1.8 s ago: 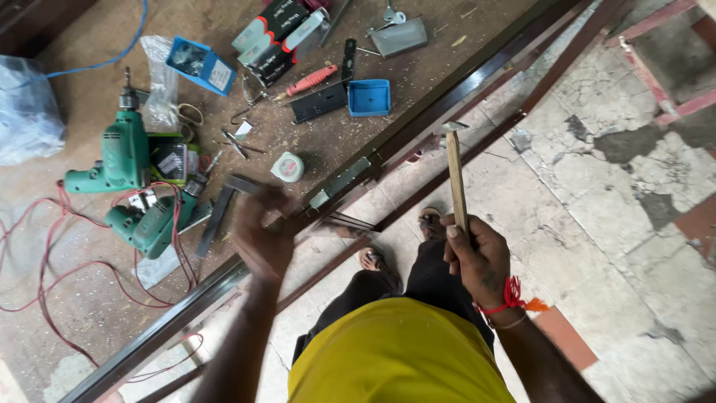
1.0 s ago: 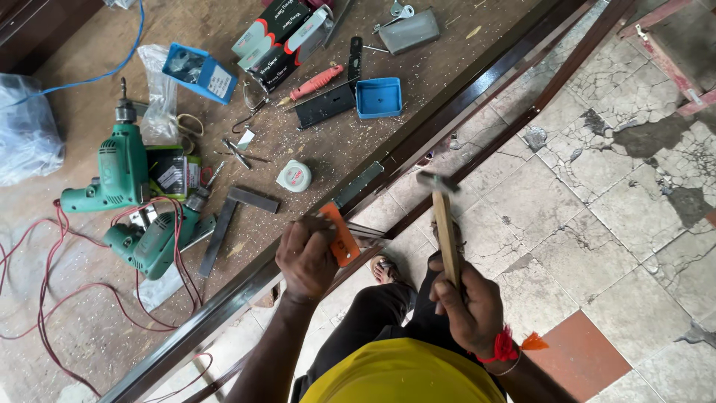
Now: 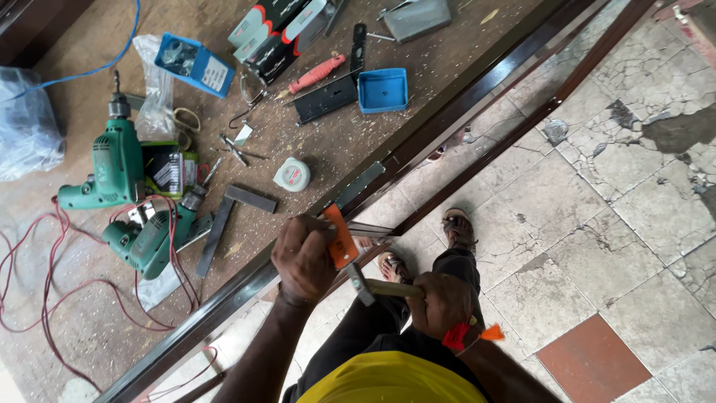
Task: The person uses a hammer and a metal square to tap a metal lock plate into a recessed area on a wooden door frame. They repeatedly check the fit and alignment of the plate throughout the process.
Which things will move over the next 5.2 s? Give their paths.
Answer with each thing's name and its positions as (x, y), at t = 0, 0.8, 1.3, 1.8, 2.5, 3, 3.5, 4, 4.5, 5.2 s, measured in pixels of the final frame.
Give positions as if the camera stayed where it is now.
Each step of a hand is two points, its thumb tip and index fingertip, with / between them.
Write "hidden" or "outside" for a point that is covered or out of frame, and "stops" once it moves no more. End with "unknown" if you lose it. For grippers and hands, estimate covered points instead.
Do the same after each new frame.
wooden-handled hammer: (394, 289) (425, 347) (462, 283) (375, 137) (324, 144) (297, 165) (310, 161) (384, 139) (410, 225) (424, 223)
orange flat metal blade: (338, 235) (343, 237) (276, 202) (272, 199) (275, 205) (277, 205) (280, 203) (245, 181) (259, 149) (259, 149)
L-shaped metal try square: (223, 214) (223, 214) (223, 214) (223, 214) (223, 214) (223, 214) (223, 214) (223, 214) (233, 213) (307, 204)
left hand: (332, 228)/(328, 240) (334, 227)/(330, 235) (299, 205)/(293, 196) (308, 208)/(301, 206) (314, 214)/(302, 214) (314, 214)/(303, 218) (316, 212)/(306, 221) (271, 185)/(263, 190) (236, 235)/(213, 222) (288, 223)/(287, 225)
right hand: (411, 290)/(420, 287) (403, 296)/(410, 296) (444, 281)/(449, 289) (394, 174)/(386, 178) (368, 136)/(387, 139) (316, 138)/(342, 138) (343, 152)/(366, 158) (411, 184)/(403, 194) (435, 264)/(422, 268) (438, 266)/(424, 270)

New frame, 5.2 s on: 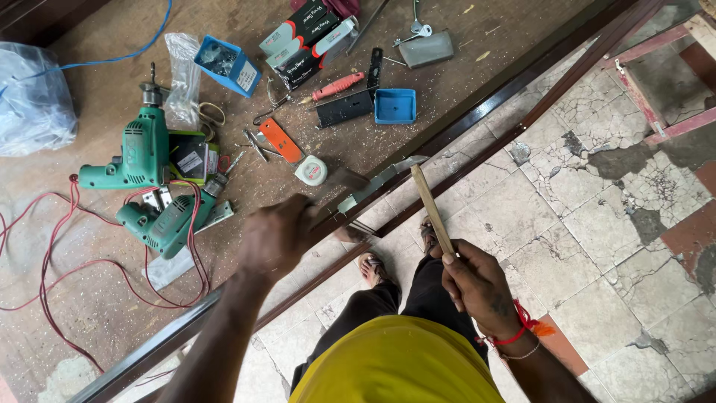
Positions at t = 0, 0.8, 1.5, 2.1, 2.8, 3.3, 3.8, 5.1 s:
wooden-handled hammer: (434, 215) (414, 283) (406, 220) (482, 166) (422, 213) (464, 179) (452, 189) (462, 214)
L-shaped metal try square: (332, 190) (340, 197) (345, 195) (334, 204) (337, 205) (337, 200) (331, 198) (261, 201)
left hand: (310, 208)/(307, 211) (312, 208)/(307, 217) (314, 215)/(311, 220) (310, 217)/(307, 217) (311, 218)/(306, 220) (307, 219)/(304, 225) (307, 214)/(304, 216) (299, 221)/(306, 228)
right hand: (446, 253)/(432, 257) (424, 255)/(419, 263) (459, 233)/(451, 241) (486, 206)/(480, 222) (464, 220)/(464, 243) (468, 222)/(463, 236) (456, 225)/(455, 243) (489, 240)/(475, 252)

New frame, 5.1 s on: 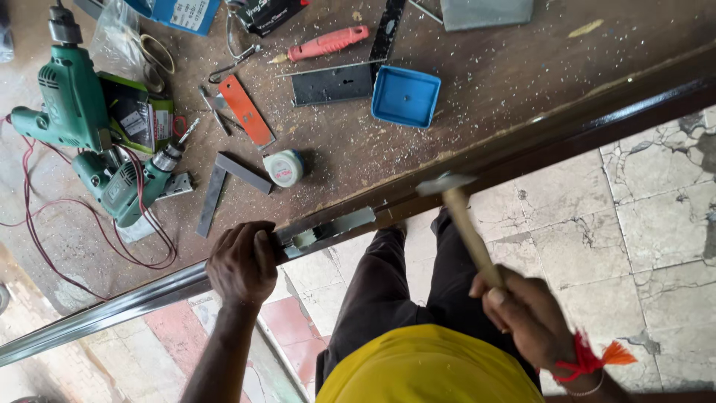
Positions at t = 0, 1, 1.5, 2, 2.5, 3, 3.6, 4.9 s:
wooden-handled hammer: (472, 238) (401, 253) (405, 253) (400, 256) (391, 265) (392, 258) (331, 278) (314, 320)
left hand: (258, 226)/(271, 227) (304, 242)/(309, 224) (306, 250)/(309, 224) (310, 242)/(306, 224) (312, 243)/(293, 213) (325, 237)/(295, 193) (331, 236)/(301, 191) (329, 233)/(302, 186)
right hand: (497, 289)/(476, 292) (423, 301)/(407, 306) (421, 306)/(409, 308) (415, 312)/(402, 308) (405, 309)/(379, 309) (414, 317)/(408, 257) (320, 281)/(325, 265) (311, 322)/(315, 308)

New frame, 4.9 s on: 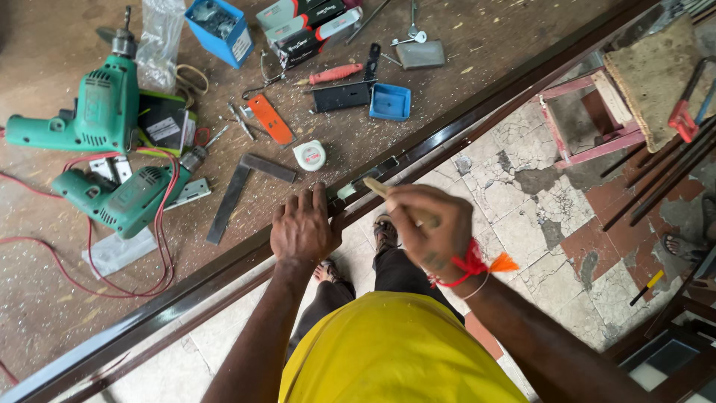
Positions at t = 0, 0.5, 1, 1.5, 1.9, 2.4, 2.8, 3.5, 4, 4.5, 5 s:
wooden-handled hammer: (397, 200) (403, 219) (425, 197) (458, 209) (467, 217) (471, 216) (446, 221) (416, 261) (396, 274) (389, 266) (446, 266)
orange flat metal blade: (271, 119) (271, 119) (271, 119) (271, 119) (277, 111) (291, 72) (390, 216) (399, 202) (402, 201) (397, 202) (365, 183)
L-shaped metal try square: (236, 186) (236, 186) (236, 186) (239, 168) (312, 160) stops
left hand: (343, 213)/(317, 183) (345, 213)/(317, 186) (341, 196)/(320, 178) (236, 179)/(197, 171) (280, 121)/(242, 114) (276, 92)/(276, 99) (365, 212)/(366, 204) (364, 201)/(368, 190) (364, 200)/(369, 192) (363, 202)/(365, 194) (347, 188)/(341, 178)
right hand: (397, 199)/(396, 193) (440, 258)/(422, 234) (447, 245)/(435, 222) (471, 252)/(459, 232) (484, 257)/(470, 240) (488, 262)/(474, 241) (469, 268)/(455, 246) (436, 291)/(428, 283) (407, 278)/(413, 275) (404, 271)/(408, 273) (435, 271)/(431, 272)

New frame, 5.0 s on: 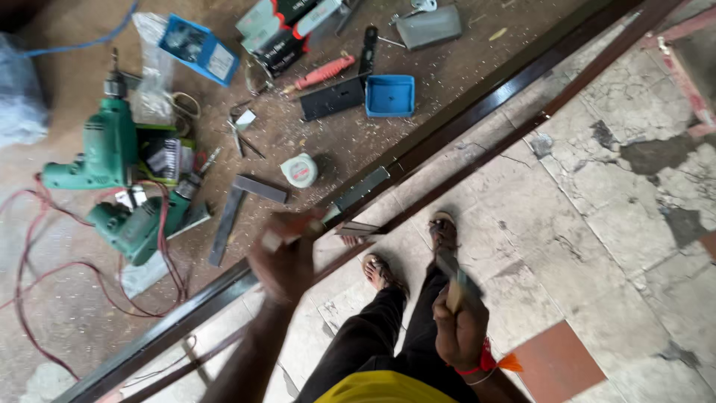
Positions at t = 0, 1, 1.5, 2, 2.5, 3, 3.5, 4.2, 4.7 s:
wooden-handled hammer: (455, 293) (400, 244) (372, 243) (361, 225) (389, 210) (386, 199) (374, 223) (346, 235) (351, 242)
orange flat metal blade: (298, 227) (194, 205) (209, 235) (215, 234) (226, 234) (238, 234) (239, 236) (241, 234) (246, 237)
left hand: (316, 217)/(310, 205) (253, 225)/(254, 228) (272, 233)/(264, 231) (270, 226)/(265, 235) (273, 229)/(267, 233) (278, 230)/(273, 235) stops
right hand: (439, 299)/(438, 299) (427, 282)/(414, 263) (397, 274)/(393, 249) (376, 249)/(374, 228) (398, 237)/(401, 212) (386, 250)/(404, 205) (385, 264)/(391, 229) (357, 273)/(360, 243) (362, 281)/(368, 249)

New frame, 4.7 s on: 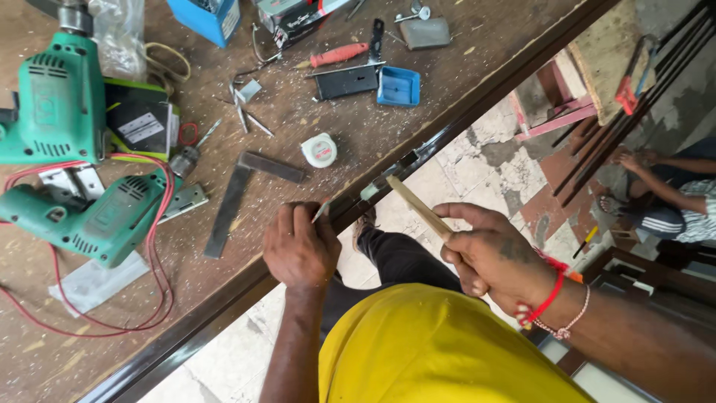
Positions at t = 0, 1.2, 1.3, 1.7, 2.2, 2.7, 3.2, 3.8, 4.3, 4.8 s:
wooden-handled hammer: (423, 210) (421, 213) (446, 201) (500, 203) (494, 196) (493, 196) (514, 190) (499, 206) (417, 219) (419, 221)
orange flat metal blade: (321, 212) (322, 214) (317, 211) (253, 135) (262, 105) stops
L-shaped metal try square: (236, 188) (236, 188) (236, 188) (236, 188) (230, 188) (241, 196) (411, 179) (394, 190) (399, 184) (383, 187)
left hand: (323, 207)/(314, 213) (322, 205)/(316, 210) (320, 204)/(313, 210) (256, 160)/(236, 159) (229, 212)/(204, 201) (235, 216)/(228, 210) (383, 205)/(384, 192) (354, 209)/(363, 201) (355, 212)/(368, 200) (346, 218)/(353, 200)
right hand: (454, 242)/(437, 216) (450, 245)/(434, 219) (479, 238)/(454, 207) (531, 235)/(506, 209) (525, 224)/(501, 204) (519, 224)/(496, 206) (529, 229)/(507, 208) (525, 249)/(501, 235) (445, 252)/(429, 268) (438, 256)/(436, 274)

